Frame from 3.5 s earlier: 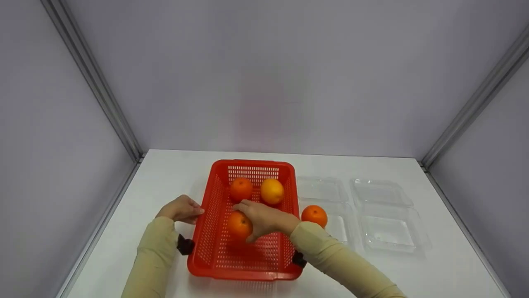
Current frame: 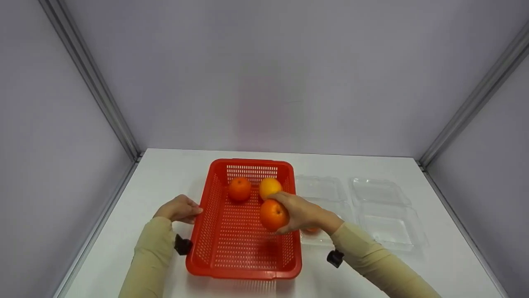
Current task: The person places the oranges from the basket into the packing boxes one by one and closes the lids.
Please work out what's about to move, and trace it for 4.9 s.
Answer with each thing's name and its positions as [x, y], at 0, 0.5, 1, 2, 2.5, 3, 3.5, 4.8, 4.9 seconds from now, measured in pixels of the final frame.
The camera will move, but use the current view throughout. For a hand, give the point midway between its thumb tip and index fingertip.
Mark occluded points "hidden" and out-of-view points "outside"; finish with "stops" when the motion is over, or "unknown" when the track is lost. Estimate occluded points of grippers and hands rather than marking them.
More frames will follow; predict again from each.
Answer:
orange: hidden [281, 212] [287, 210] [298, 209] [304, 209] [309, 210] [313, 210] [327, 212] [327, 213]

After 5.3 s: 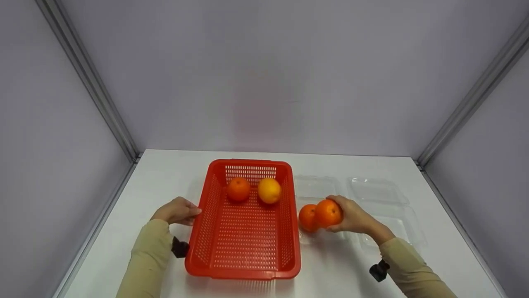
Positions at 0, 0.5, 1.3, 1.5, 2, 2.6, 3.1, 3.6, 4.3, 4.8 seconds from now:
orange: [328, 213] [331, 216] [334, 220] [333, 222] [334, 223] [332, 224] [332, 223] [335, 218] [348, 228] [349, 230]
right hand: [325, 212] [328, 215] [331, 220] [330, 222] [330, 223] [330, 223] [330, 222] [333, 218] [346, 225] [345, 223]

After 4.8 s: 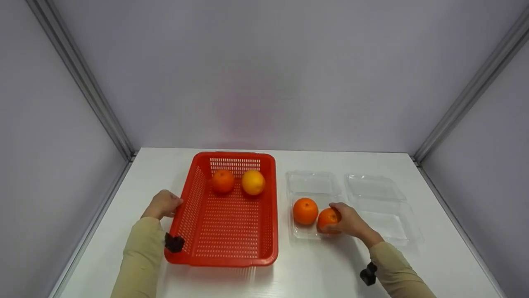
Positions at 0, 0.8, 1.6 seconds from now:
left hand: [184, 201] [191, 195] [230, 192]

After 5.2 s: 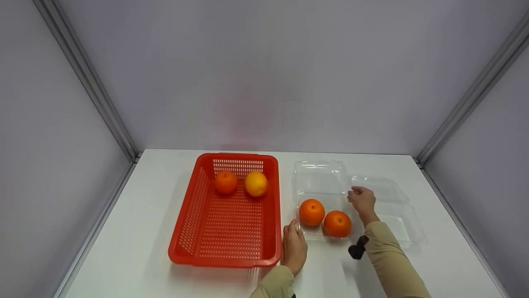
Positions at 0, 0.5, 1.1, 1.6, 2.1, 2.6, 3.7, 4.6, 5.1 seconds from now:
right hand: [350, 188] [350, 188] [351, 190] [354, 186] [356, 180] [358, 179] [362, 186] [360, 202] [355, 217]

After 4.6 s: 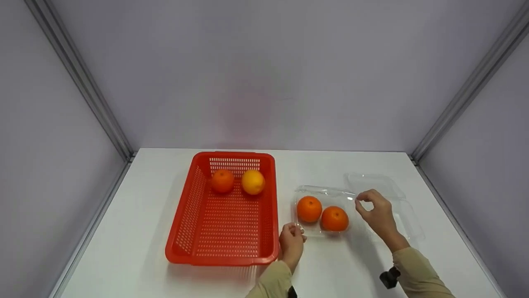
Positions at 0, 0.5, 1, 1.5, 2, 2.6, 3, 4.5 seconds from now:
right hand: [356, 199] [352, 214] [351, 220] [350, 223] [350, 225] [354, 219] [352, 223] [347, 224]

